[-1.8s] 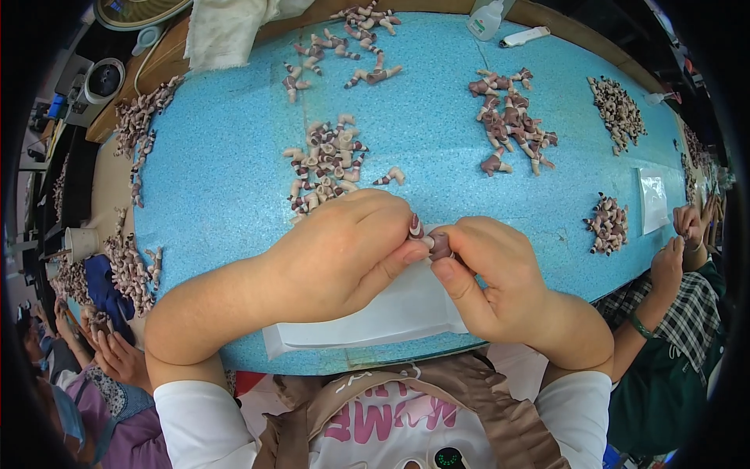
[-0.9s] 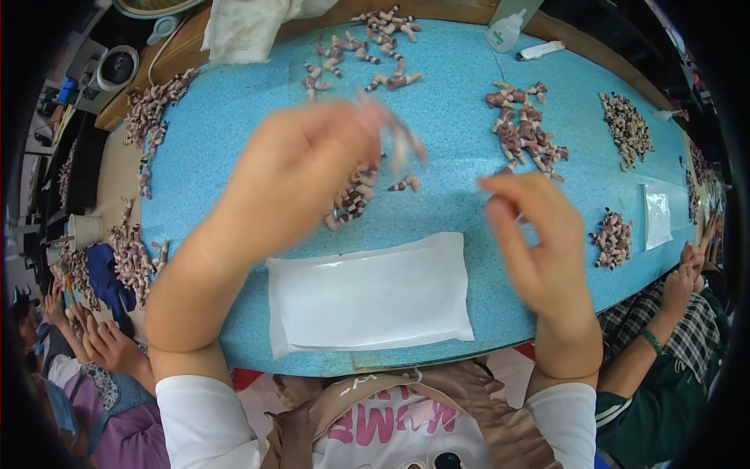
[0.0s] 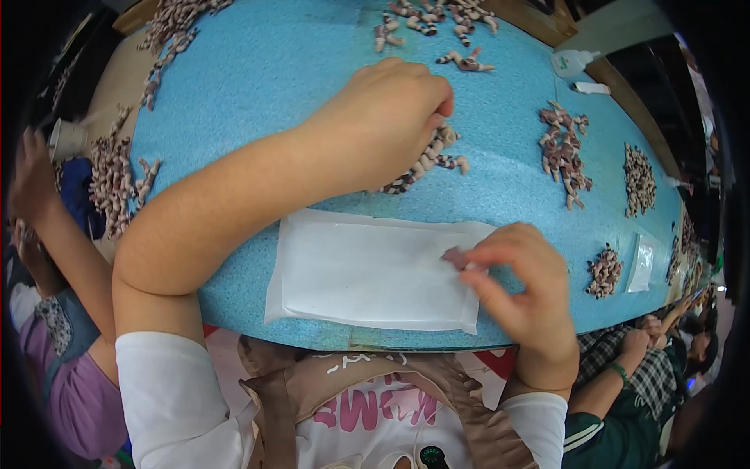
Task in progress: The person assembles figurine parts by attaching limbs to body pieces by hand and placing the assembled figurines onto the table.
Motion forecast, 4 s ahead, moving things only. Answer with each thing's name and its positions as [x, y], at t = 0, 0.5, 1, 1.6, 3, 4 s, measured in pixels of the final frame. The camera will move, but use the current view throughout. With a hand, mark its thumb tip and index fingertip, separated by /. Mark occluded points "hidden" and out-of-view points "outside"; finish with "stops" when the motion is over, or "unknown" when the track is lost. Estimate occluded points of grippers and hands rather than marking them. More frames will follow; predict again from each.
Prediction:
mauve figurine body: [456, 258] [428, 270] [477, 281] [525, 221] [499, 252] [490, 237]
striped figurine limb: hidden [472, 127] [505, 134] [509, 187] [479, 237] [475, 216]
left hand: [434, 116]/[436, 107] [470, 131]/[496, 113] [496, 149]/[494, 135] [502, 207]/[508, 201] [471, 258]/[464, 234] [473, 243]/[449, 231]
right hand: [473, 268]/[480, 248] [442, 291]/[440, 276] [484, 297]/[485, 274] [527, 244]/[526, 218] [482, 274]/[489, 252] [474, 264]/[476, 244]

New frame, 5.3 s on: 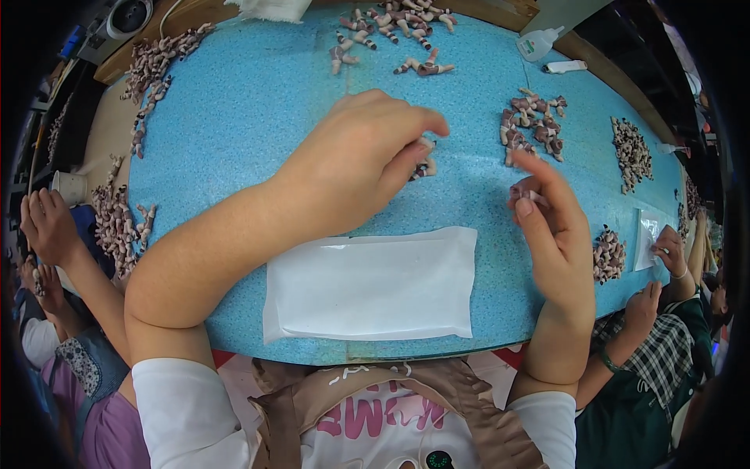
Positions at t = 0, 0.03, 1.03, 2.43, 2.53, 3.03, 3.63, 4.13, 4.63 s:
mauve figurine body: [521, 196] [519, 197] [503, 231] [499, 228] [491, 228] [467, 232] [460, 245] [467, 263] [476, 259]
striped figurine limb: hidden hidden [441, 132] [458, 213] [454, 211] [440, 220] [439, 234] [450, 249] [460, 239]
left hand: [414, 155]/[430, 142] [415, 154]/[431, 140] [437, 142]/[447, 122] [458, 241]/[463, 225] [457, 242]/[464, 225] [438, 244]/[439, 224] [430, 245]/[440, 233] [440, 274]/[431, 252] [457, 269]/[428, 252]
right hand: [518, 204]/[511, 174] [518, 204]/[510, 174] [506, 234]/[504, 209] [518, 242]/[508, 217] [510, 244]/[500, 217] [468, 247]/[472, 231] [457, 264]/[462, 248] [457, 285]/[463, 266] [460, 285]/[466, 263]

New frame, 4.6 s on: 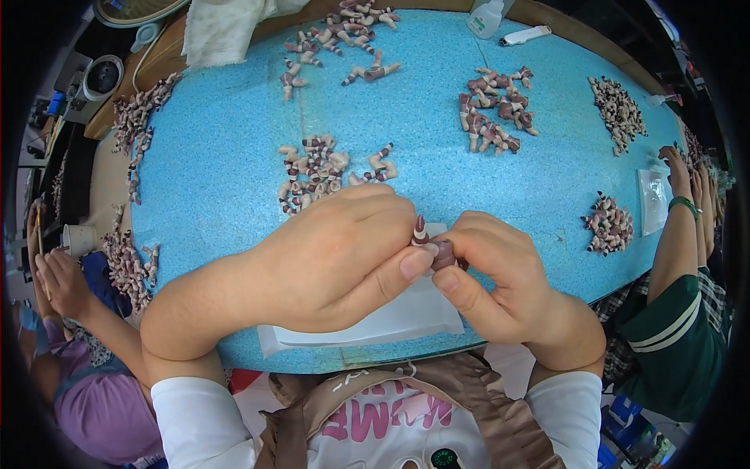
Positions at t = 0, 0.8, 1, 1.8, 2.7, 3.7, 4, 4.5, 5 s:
mauve figurine body: [507, 143] [502, 148] [505, 151] [483, 170] [383, 305] [429, 234] [440, 227] [435, 254] [376, 115]
striped figurine limb: hidden hidden hidden hidden [408, 150] [403, 224] [414, 207] [421, 240] [356, 95]
left hand: [420, 266]/[391, 253] [363, 184]/[380, 163] [367, 174]/[380, 158] [387, 169]/[397, 146] [406, 172]/[402, 157] [405, 250]/[402, 229] [414, 238]/[409, 223] [422, 267]/[404, 251] [381, 181]/[372, 164]
right hand: [432, 281]/[436, 258] [505, 161]/[514, 139] [507, 163]/[516, 143] [501, 168]/[496, 150] [419, 315]/[409, 293] [442, 251]/[445, 235] [443, 253]/[438, 232] [432, 277]/[435, 258] [478, 186]/[475, 160]

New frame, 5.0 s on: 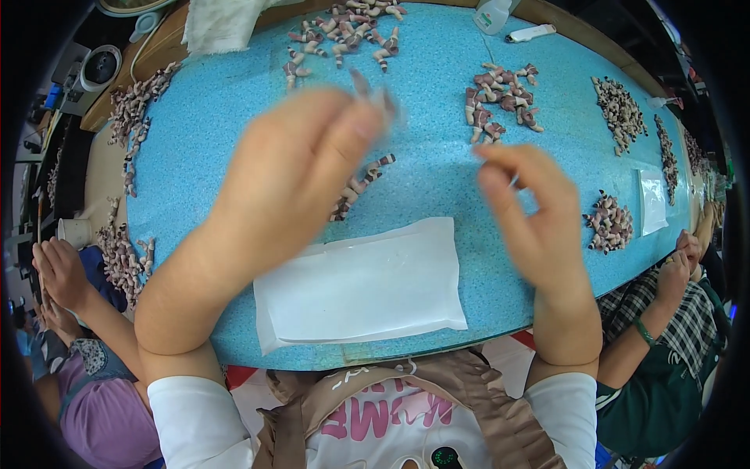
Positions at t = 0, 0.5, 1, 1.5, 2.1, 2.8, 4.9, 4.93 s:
mauve figurine body: [493, 132] [493, 132] [477, 201] [384, 293] [470, 217] [438, 219] hidden hidden
striped figurine limb: [381, 164] [383, 164] [395, 153] [410, 141] [418, 198] [407, 211] hidden hidden
mauve figurine body: hidden hidden hidden hidden hidden [470, 118] [486, 168] [482, 176]
left hand: [386, 175]/[376, 157] [365, 173]/[371, 152] [379, 165]/[382, 150] [379, 158]/[380, 154] [422, 231]/[428, 206] [406, 237]/[402, 215] [356, 175]/[357, 151] [358, 177]/[358, 154]
right hand: [484, 181]/[481, 155] [506, 158]/[512, 135] [481, 208]/[478, 192] [419, 296]/[405, 279] [503, 220]/[467, 208] [445, 237]/[438, 221] [498, 174]/[496, 150] [495, 182]/[490, 156]

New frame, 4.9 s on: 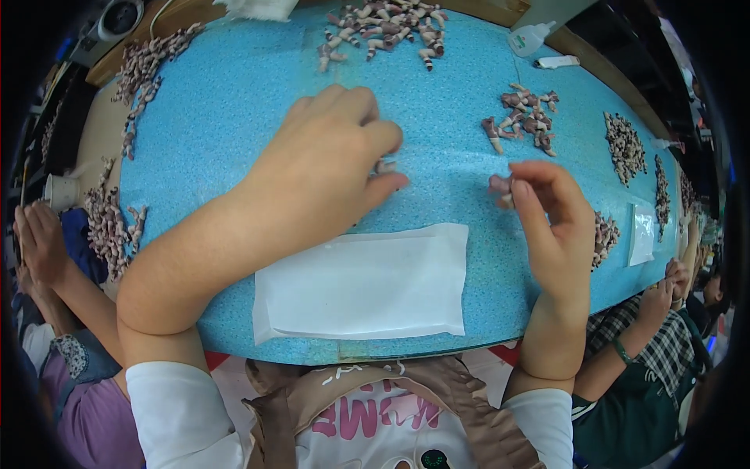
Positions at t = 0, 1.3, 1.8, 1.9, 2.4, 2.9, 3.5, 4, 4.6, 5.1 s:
mauve figurine body: [502, 189] [424, 291] [493, 222] [493, 218] [493, 216] [475, 218] [473, 221] [471, 245] [480, 257] [456, 235]
striped figurine limb: hidden [418, 139] [438, 173] [443, 175] [448, 183] [447, 198] [457, 200] [449, 231] [463, 240] [435, 213]
left hand: [379, 171]/[383, 147] [438, 161]/[439, 144] [438, 191]/[447, 169] [437, 197]/[446, 179] [448, 192]/[460, 161] [442, 213]/[449, 171] [445, 215]/[460, 173] [440, 252]/[428, 233] [454, 273]/[426, 256] [432, 237]/[414, 226]
right hand: [509, 196]/[509, 172] [445, 299]/[440, 278] [515, 234]/[487, 198] [514, 232]/[484, 198] [513, 232]/[484, 199] [471, 241]/[474, 210] [464, 243]/[458, 214] [452, 269]/[459, 248] [459, 283]/[453, 260] [450, 258]/[442, 238]

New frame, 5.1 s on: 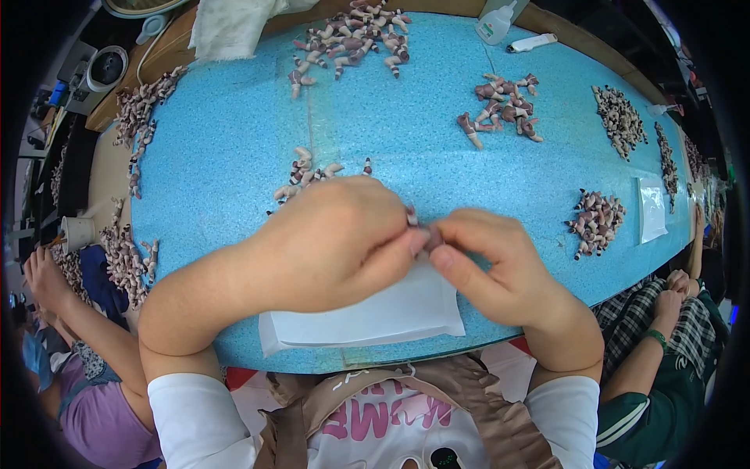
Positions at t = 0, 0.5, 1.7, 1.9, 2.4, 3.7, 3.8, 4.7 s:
mauve figurine body: [468, 127] [481, 157] [395, 283] [389, 309] [471, 227] [441, 262] [440, 267] hidden
striped figurine limb: hidden hidden [407, 170] [412, 170] [413, 195] [419, 249] [418, 254] hidden
left hand: [410, 242]/[395, 234] [368, 181]/[368, 154] [383, 177]/[378, 172] [399, 177]/[400, 162] [428, 227]/[434, 207] [414, 271]/[403, 254] [414, 273]/[403, 257] [321, 231]/[330, 158]
right hand: [436, 261]/[428, 242] [481, 181]/[491, 152] [416, 302]/[405, 283] [417, 317]/[403, 299] [496, 243]/[465, 220] [437, 282]/[439, 261] [438, 286]/[441, 266] [492, 157]/[499, 126]

